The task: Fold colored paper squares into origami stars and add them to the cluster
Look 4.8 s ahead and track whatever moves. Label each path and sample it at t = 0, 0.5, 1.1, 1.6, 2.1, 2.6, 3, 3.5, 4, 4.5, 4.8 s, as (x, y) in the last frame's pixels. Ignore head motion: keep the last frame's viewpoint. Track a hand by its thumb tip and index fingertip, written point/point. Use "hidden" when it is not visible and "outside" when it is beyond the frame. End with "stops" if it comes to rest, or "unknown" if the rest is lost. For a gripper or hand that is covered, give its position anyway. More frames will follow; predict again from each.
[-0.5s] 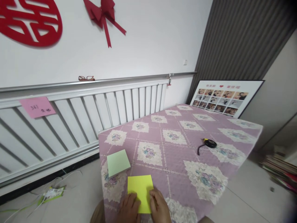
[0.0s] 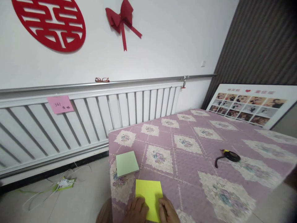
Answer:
yellow paper square: (149, 199) (149, 199) (150, 202) outside outside (151, 220) stops
left hand: (140, 218)/(146, 210) (139, 221)/(146, 210) (140, 220)/(149, 217) outside outside outside outside (135, 220)/outside (135, 219)/outside (136, 220)/(142, 209) outside
right hand: (161, 205)/(157, 202) (160, 204)/(157, 202) (169, 203)/(165, 200) outside outside outside/(162, 220) outside/(164, 219) (165, 219)/outside (164, 217)/(166, 222) (164, 218)/outside (169, 220)/(165, 209)

